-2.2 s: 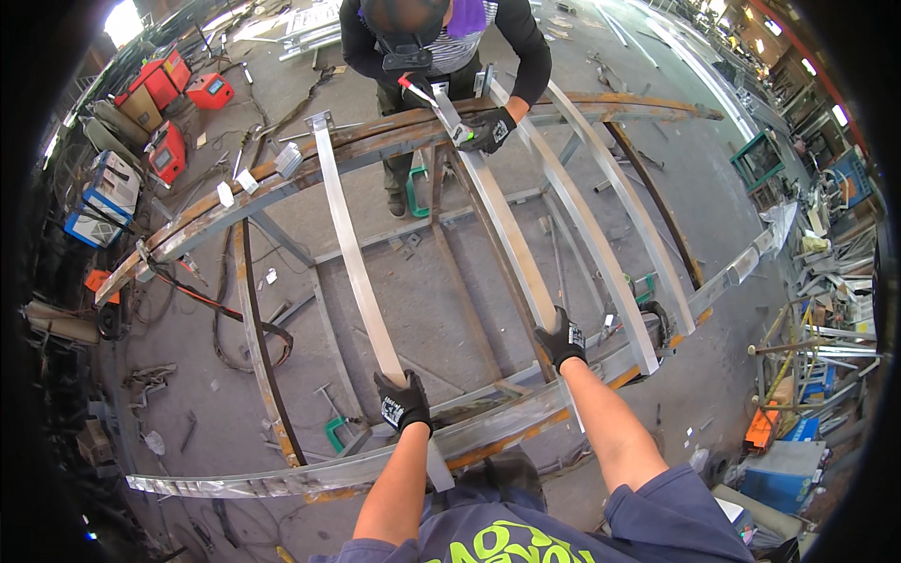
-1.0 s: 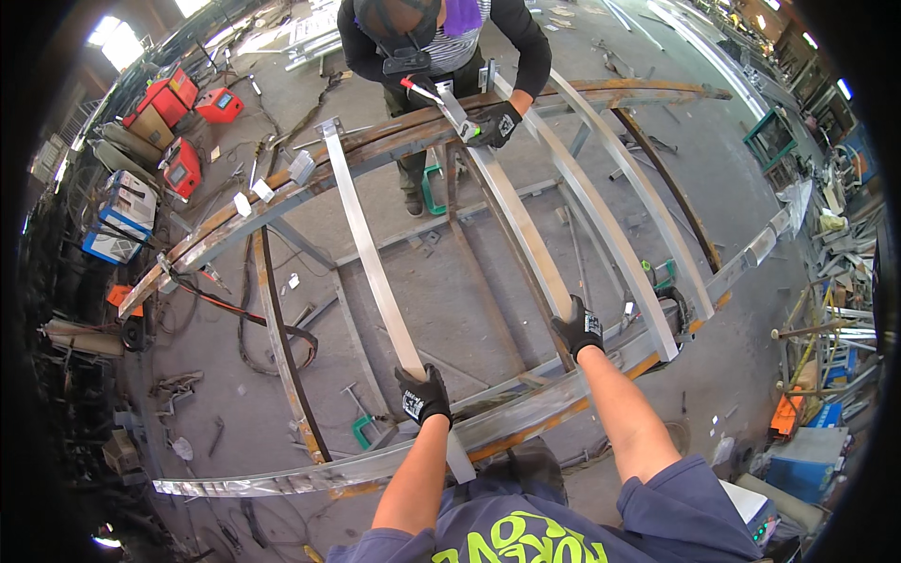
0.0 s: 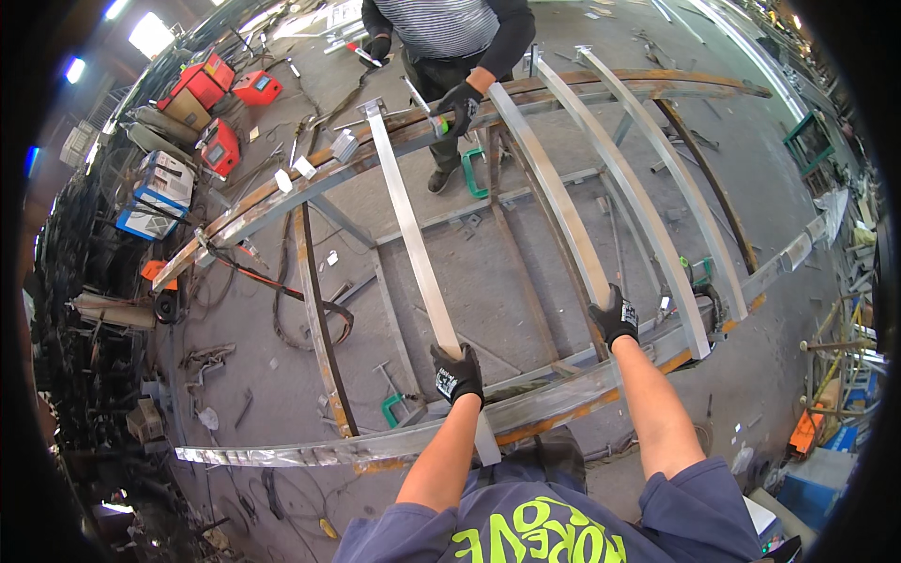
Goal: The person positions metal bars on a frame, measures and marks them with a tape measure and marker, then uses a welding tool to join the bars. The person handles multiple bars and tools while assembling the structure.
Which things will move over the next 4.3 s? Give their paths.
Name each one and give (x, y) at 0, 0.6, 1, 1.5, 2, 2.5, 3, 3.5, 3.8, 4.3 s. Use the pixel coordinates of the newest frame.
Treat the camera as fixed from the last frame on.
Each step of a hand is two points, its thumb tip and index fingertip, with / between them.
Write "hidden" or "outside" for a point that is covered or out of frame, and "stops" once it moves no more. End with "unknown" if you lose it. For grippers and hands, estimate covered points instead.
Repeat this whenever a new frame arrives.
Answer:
silver square metal bar: (418, 256) (414, 261) (427, 284) (416, 272) (420, 259) (419, 261) (417, 260) (418, 262) (420, 266) (421, 271)
silver square metal bar: (572, 225) (566, 223) (582, 241) (573, 233) (570, 215) (569, 218) (568, 219) (565, 212) (569, 215) (560, 213)
left hand: (465, 346)/(433, 346) (460, 347)/(427, 346) (464, 342)/(433, 340) (464, 343)/(432, 340) (467, 344)/(435, 344) (467, 344)/(435, 344) (467, 345)/(435, 344) (468, 343)/(435, 336) (447, 343)/(434, 337) (446, 336)/(455, 336)

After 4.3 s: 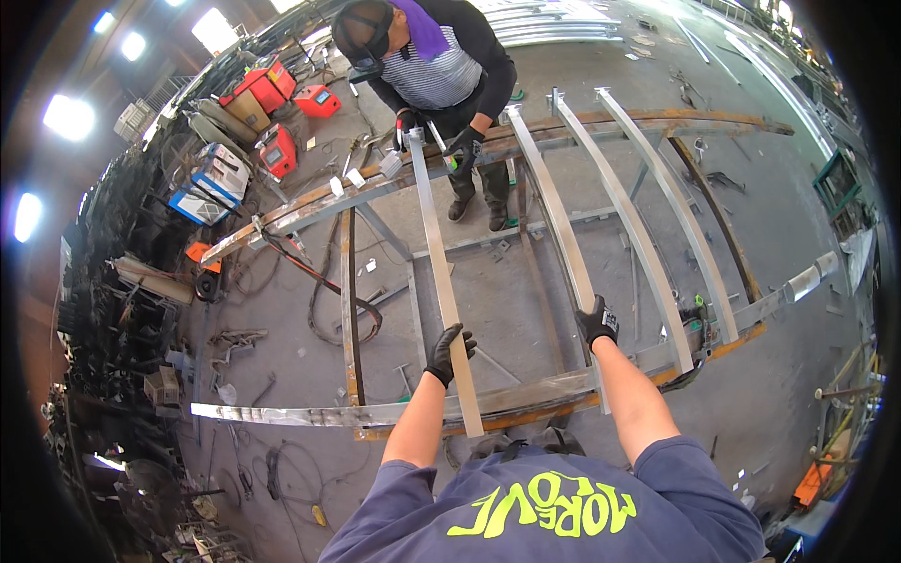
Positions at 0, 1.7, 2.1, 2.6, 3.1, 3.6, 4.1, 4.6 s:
silver square metal bar: (439, 267) (455, 299) (445, 278) stops
left hand: (454, 326)/(462, 329) (447, 344)/(447, 341) (431, 374)/(428, 378) (430, 384)/(427, 387) stops
right hand: (576, 314)/(597, 296) (593, 306)/(614, 289) (595, 304)/(621, 287) (587, 309)/(612, 290) (590, 315)/(611, 299) (586, 316)/(608, 298) stops

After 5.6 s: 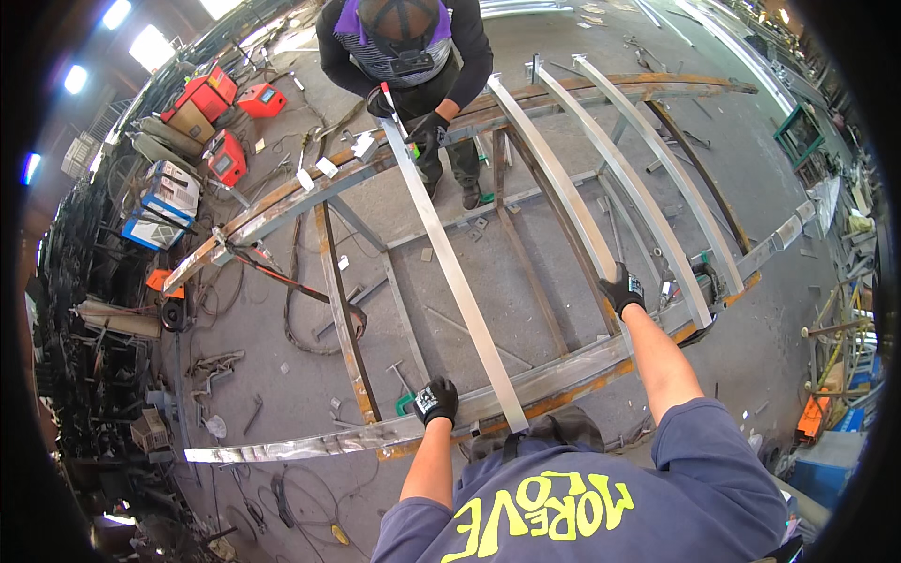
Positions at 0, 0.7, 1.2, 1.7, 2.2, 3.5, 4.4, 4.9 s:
silver square metal bar: (449, 263) (449, 263) (449, 263) (449, 263) (449, 263) (449, 263) (472, 271) (442, 276)
silver square metal bar: (574, 208) (579, 210) (577, 207) (580, 226) (589, 216) stops
red and white marker: (389, 97) (389, 97) (389, 97) (389, 97) (389, 97) (389, 97) (414, 100) (596, 365)
green tape measure: (412, 149) (412, 149) (412, 149) (412, 149) (412, 149) (412, 149) (412, 149) (464, 151)
left hand: (448, 380)/(445, 386) (450, 381)/(446, 388) (426, 414)/(421, 404) (498, 515)/(500, 517) (393, 459)/(390, 450) (337, 403)/(342, 392) (472, 239)/(447, 205) (484, 149)/(471, 151)
right hand: (599, 284)/(616, 263) (600, 286)/(616, 266) (594, 280)/(610, 257) (590, 266)/(612, 235) (527, 186)/(513, 196) (448, 75)/(454, 79) (412, 105)/(429, 116) (587, 367)/(580, 363)

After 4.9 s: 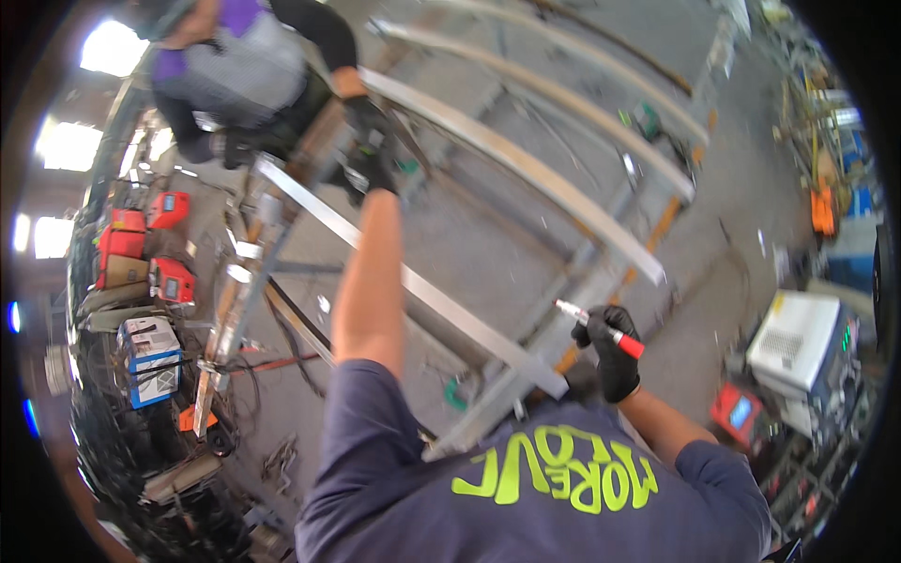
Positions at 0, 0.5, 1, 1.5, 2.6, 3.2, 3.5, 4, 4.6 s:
red and white marker: (602, 329) (616, 377) (579, 443) (592, 400) (573, 375) (572, 367) (571, 367) (590, 372) (620, 431)
green tape measure: (369, 145) (593, 383) (585, 458) (550, 390) (535, 360) (524, 356) (522, 354) (517, 354) (582, 462)
left hand: (382, 139)/(373, 147) (526, 369)/(543, 373) (569, 476)/(555, 411) (487, 357)/(480, 354) (496, 335)/(491, 329) (496, 336)/(490, 329) (495, 336)/(490, 329) (493, 341)/(490, 334) (551, 402)/(567, 397)
right hand: (594, 322)/(586, 318) (585, 394)/(588, 381) (555, 471)/(559, 445) (578, 386)/(579, 385) (553, 352)/(552, 346) (541, 352)/(543, 354) (540, 352)/(542, 353) (562, 354)/(564, 352) (588, 426)/(590, 401)

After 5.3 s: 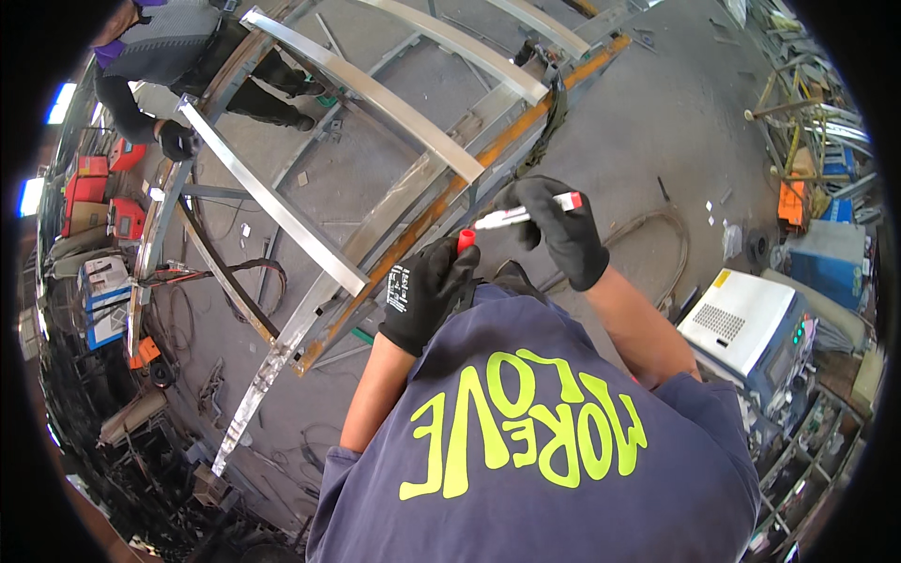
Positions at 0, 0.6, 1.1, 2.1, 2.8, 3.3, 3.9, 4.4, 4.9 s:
silver square metal bar: (373, 91) (373, 91) (373, 91) (373, 91) (379, 97) (337, 96) (337, 107) (323, 91) (352, 114)
red and white marker: (524, 213) (540, 189) (479, 146) (491, 107) (503, 105) stops
green tape measure: (448, 270) (452, 205) (455, 160) (488, 121) (480, 113) stops
small metal spacer block: hidden (280, 221) (280, 221) (287, 223) (424, 166) (417, 196) (412, 210) stops
left hand: (473, 259)/(462, 251) (506, 224)/(502, 222) (427, 135)/(424, 127) (279, 252)/(267, 209) (425, 177)/(410, 161) (418, 211)/(403, 189) (413, 224)/(397, 206) stops
right hand: (525, 186)/(506, 207) (539, 156)/(529, 187) (465, 146)/(454, 130) (501, 114)/(483, 99) (463, 169)/(462, 134) (436, 195)/(437, 150) (434, 210)/(434, 169) (444, 205)/(446, 163) (443, 213)/(441, 174)

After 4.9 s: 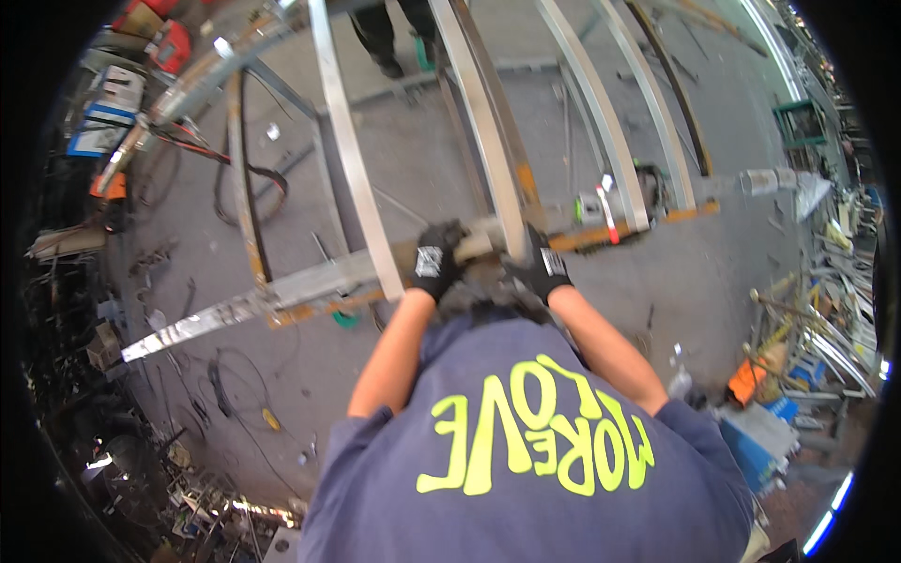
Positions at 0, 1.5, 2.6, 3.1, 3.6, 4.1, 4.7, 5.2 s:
silver square metal bar: (348, 148) (348, 148) (431, 168) (433, 166) (430, 159) (433, 180) stops
silver square metal bar: (483, 120) (500, 166) (506, 169) (511, 171) (509, 163) (508, 170) (510, 176) (510, 182)
left hand: (471, 258)/(464, 235) (481, 250)/(481, 224) (453, 249)/(445, 237) (465, 245)/(442, 237) (462, 259)/(440, 260) (459, 268)/(460, 262) (461, 266)/(462, 261) (467, 243)/(445, 236)
right hand: (502, 266)/(517, 228) (501, 239)/(520, 213) (504, 237)/(517, 219) (517, 233)/(524, 217) (498, 248)/(493, 225) (499, 247)/(493, 225) (498, 247)/(492, 222) (515, 242)/(522, 223)

